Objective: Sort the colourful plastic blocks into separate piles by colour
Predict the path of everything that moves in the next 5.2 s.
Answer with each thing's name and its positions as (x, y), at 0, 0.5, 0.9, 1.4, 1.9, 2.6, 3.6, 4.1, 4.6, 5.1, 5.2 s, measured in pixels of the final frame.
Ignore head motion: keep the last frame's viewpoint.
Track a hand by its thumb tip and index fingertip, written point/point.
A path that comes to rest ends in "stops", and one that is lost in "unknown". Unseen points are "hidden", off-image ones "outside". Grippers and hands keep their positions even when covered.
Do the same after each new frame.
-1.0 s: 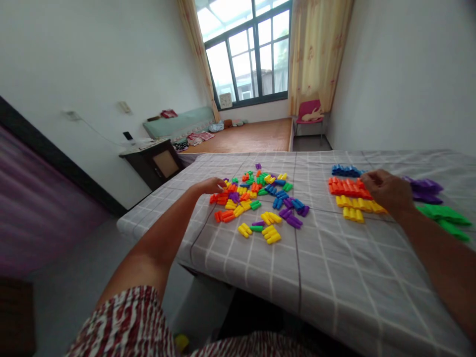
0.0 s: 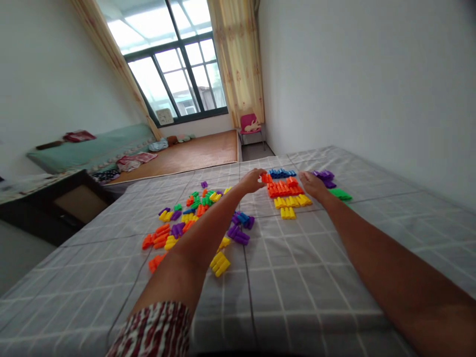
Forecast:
orange plastic block: (266, 178) (279, 177) (282, 181) (281, 182) (281, 181) (279, 185) (279, 185) hidden hidden hidden hidden
orange plastic block: (162, 231) (162, 231) (162, 231) (162, 231) (162, 231) hidden (168, 232) (179, 204) (268, 180) stops
left hand: (264, 185)/(267, 174) (277, 183)/(281, 176) (279, 184)/(283, 179) (279, 185)/(284, 180) (279, 186)/(284, 181) (215, 194)/(219, 188) (159, 240)/(173, 224) (177, 211)/(182, 200) (267, 184)/(268, 177) (268, 186)/(272, 180) (269, 186)/(273, 180)
right hand: (299, 174)/(297, 177) (295, 175)/(291, 180) (295, 174)/(291, 181) (295, 174)/(291, 181) (295, 173)/(290, 181) (296, 173)/(291, 175) (225, 245)/(220, 242) (267, 180)/(262, 181) (301, 164)/(293, 166) (297, 165)/(290, 168) (297, 165)/(290, 168)

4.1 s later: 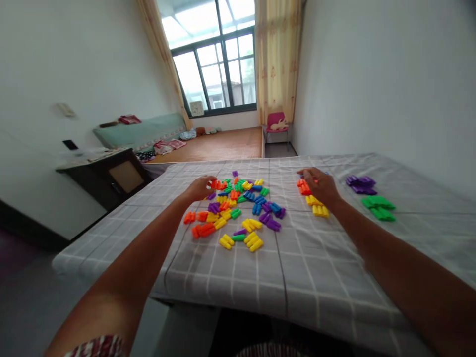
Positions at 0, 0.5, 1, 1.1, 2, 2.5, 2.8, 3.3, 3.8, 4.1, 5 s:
orange plastic block: (216, 184) (300, 176) (302, 178) (301, 179) (304, 181) (304, 181) (304, 181) (304, 181) (304, 181) (304, 181) hidden
orange plastic block: (202, 216) (202, 216) (202, 216) (202, 216) (203, 217) (202, 210) (226, 189) (289, 178) (293, 182) stops
left hand: (215, 190)/(218, 181) (300, 179)/(301, 173) (300, 182)/(304, 176) (300, 182)/(305, 176) (199, 222)/(206, 214) (200, 216)/(206, 209) (225, 196)/(229, 187) (284, 183)/(290, 177) (292, 187)/(295, 179) (280, 184)/(283, 174) (202, 221)/(208, 215)
right hand: (306, 173)/(299, 174) (343, 162)/(333, 165) (339, 163)/(329, 166) (338, 163)/(329, 166) (285, 204)/(282, 203) (285, 193)/(281, 192) (321, 171)/(314, 173) (330, 172)/(323, 174) (329, 172)/(322, 174) (357, 165)/(345, 167) (314, 183)/(310, 183)

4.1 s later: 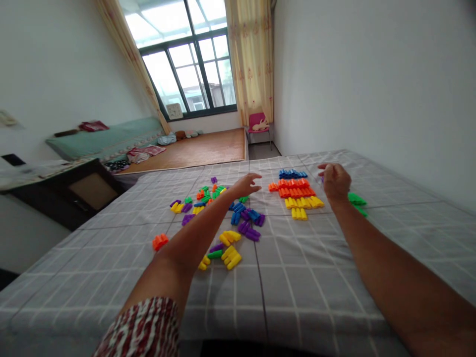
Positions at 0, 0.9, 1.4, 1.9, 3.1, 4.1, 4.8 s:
orange plastic block: (179, 251) (179, 251) (178, 243) (207, 207) (271, 182) (274, 185) hidden
yellow plastic block: (226, 194) (226, 194) (226, 194) (226, 194) (226, 194) (225, 194) (273, 188)
left hand: (259, 189)/(261, 179) (175, 241)/(182, 232) (179, 250)/(188, 241) (210, 210)/(213, 202) (266, 187)/(272, 179) (227, 199)/(229, 195) (279, 192)/(271, 187)
right hand: (329, 166)/(319, 168) (291, 187)/(288, 186) (291, 188)/(288, 188) (297, 182)/(292, 184) (300, 180)/(295, 181) (293, 185)/(290, 187) (276, 197)/(273, 185)

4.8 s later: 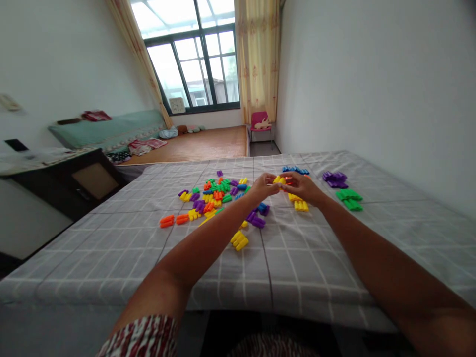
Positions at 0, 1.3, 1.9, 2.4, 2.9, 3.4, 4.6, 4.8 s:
yellow plastic block: (279, 180) (307, 193) (304, 196) (314, 196) (314, 197) (311, 200) stops
yellow plastic block: (244, 181) (244, 181) (244, 181) (244, 181) (244, 181) (244, 181) (267, 187) (273, 181)
left hand: (285, 184)/(277, 179) (202, 198)/(208, 196) (204, 200)/(210, 199) (204, 199)/(209, 198) (203, 199)/(208, 198) (187, 193)/(193, 191) (186, 203)/(193, 202) (181, 199)/(188, 198)
right hand: (281, 189)/(278, 178) (302, 195)/(297, 193) (297, 206)/(291, 200) (323, 194)/(316, 191) (320, 198)/(316, 194) (303, 193)/(302, 192) (265, 191)/(266, 187) (267, 189)/(266, 185)

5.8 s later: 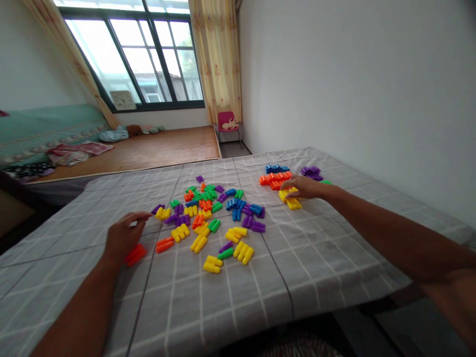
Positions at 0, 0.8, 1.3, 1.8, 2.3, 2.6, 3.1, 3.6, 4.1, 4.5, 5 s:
yellow plastic block: (163, 213) (163, 213) (163, 213) (160, 214) (199, 203) (207, 208) (301, 177) (304, 190) stops
left hand: (146, 219)/(151, 217) (146, 222)/(154, 218) (157, 225)/(167, 221) (147, 225)/(157, 218) (149, 224)/(158, 218) (149, 225)/(158, 220) (151, 223)/(156, 219) (150, 224)/(156, 220) (175, 217)/(183, 215) (195, 217)/(201, 214) (194, 220)/(199, 217)
right hand: (286, 197)/(280, 191) (225, 228)/(220, 227) (198, 204)/(192, 204) (165, 214)/(160, 207) (205, 206)/(196, 204) (212, 212)/(206, 208) (302, 184)/(295, 177) (309, 195)/(298, 187) (250, 201)/(242, 198) (217, 199)/(206, 195) (217, 190)/(220, 191)

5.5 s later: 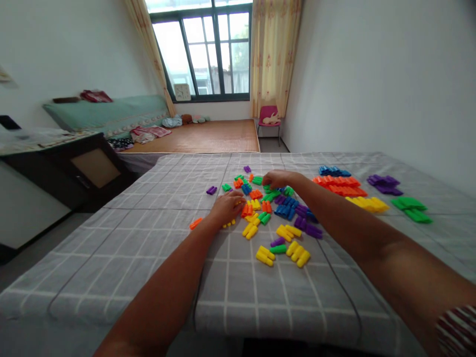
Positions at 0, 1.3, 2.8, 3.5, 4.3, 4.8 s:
green plastic block: (268, 187) (416, 201) stops
green plastic block: (257, 179) (257, 179) (257, 179) (258, 181) (378, 170) (439, 203)
left hand: (243, 205)/(247, 203) (243, 203)/(242, 200) (244, 202)/(244, 201) (229, 197)/(235, 195) (234, 198)/(237, 196) (233, 196)/(234, 193)
right hand: (274, 190)/(265, 187) (424, 200)/(424, 201) (440, 197)/(439, 198) (259, 181)/(259, 177) (380, 171)/(379, 168) (439, 201)/(444, 203)

